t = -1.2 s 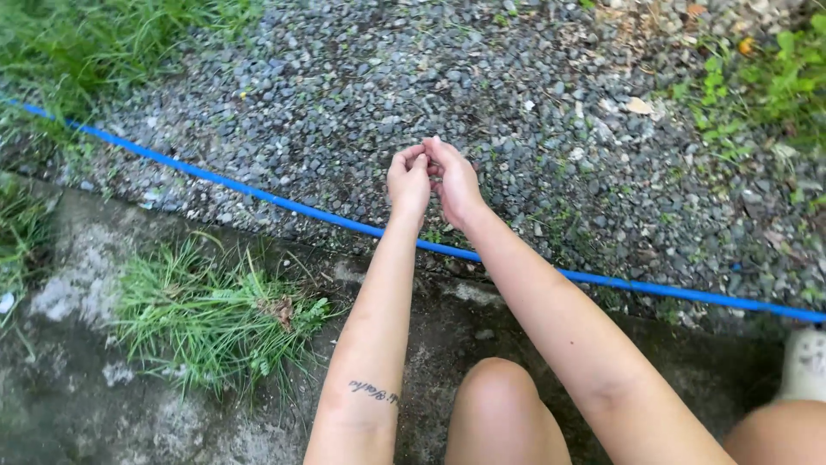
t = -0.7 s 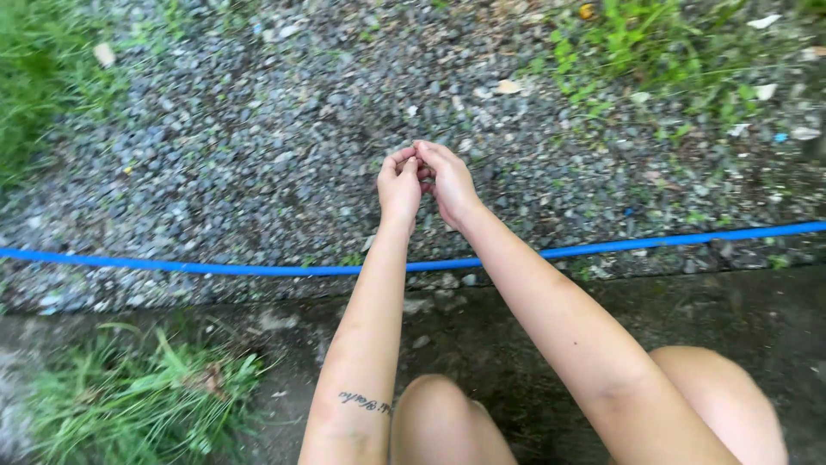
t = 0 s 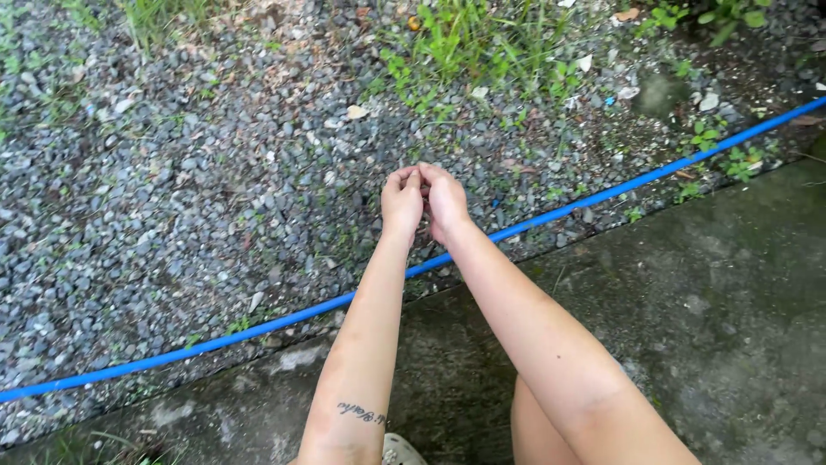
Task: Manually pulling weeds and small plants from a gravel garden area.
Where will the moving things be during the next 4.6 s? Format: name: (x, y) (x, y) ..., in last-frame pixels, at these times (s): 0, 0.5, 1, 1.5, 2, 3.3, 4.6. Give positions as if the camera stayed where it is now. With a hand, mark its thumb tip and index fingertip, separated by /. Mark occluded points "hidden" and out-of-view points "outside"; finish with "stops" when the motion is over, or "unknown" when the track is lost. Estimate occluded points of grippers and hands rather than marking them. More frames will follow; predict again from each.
left hand: (415, 171)/(418, 169) (440, 140)/(446, 142) (466, 105)/(468, 106) (467, 100)/(469, 99) (472, 102)/(472, 100) (467, 90)/(469, 92) (464, 93)/(463, 94)
right hand: (423, 166)/(414, 168) (452, 136)/(442, 140) (475, 97)/(467, 98) (477, 92)/(471, 91) (479, 96)/(474, 94) (480, 108)/(488, 77) (487, 89)/(482, 52)

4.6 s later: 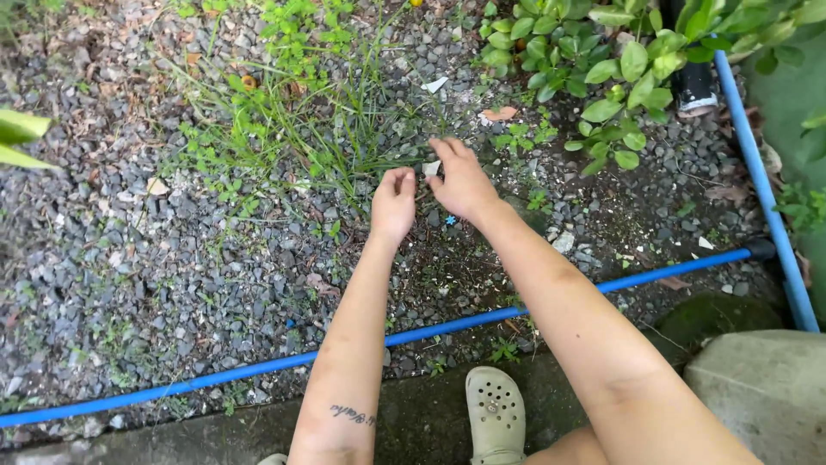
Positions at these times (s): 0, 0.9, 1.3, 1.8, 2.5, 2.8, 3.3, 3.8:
left hand: (410, 174)/(410, 173) (393, 171)/(379, 152) (386, 149)/(360, 120) (392, 156)/(355, 121) (391, 162)/(356, 121) stops
right hand: (432, 180)/(434, 138) (437, 180)/(426, 134) (411, 166)/(408, 119) (413, 160)/(403, 113) (415, 161)/(405, 114) (416, 163)/(406, 116) (420, 162)/(409, 116) (423, 159)/(411, 115)

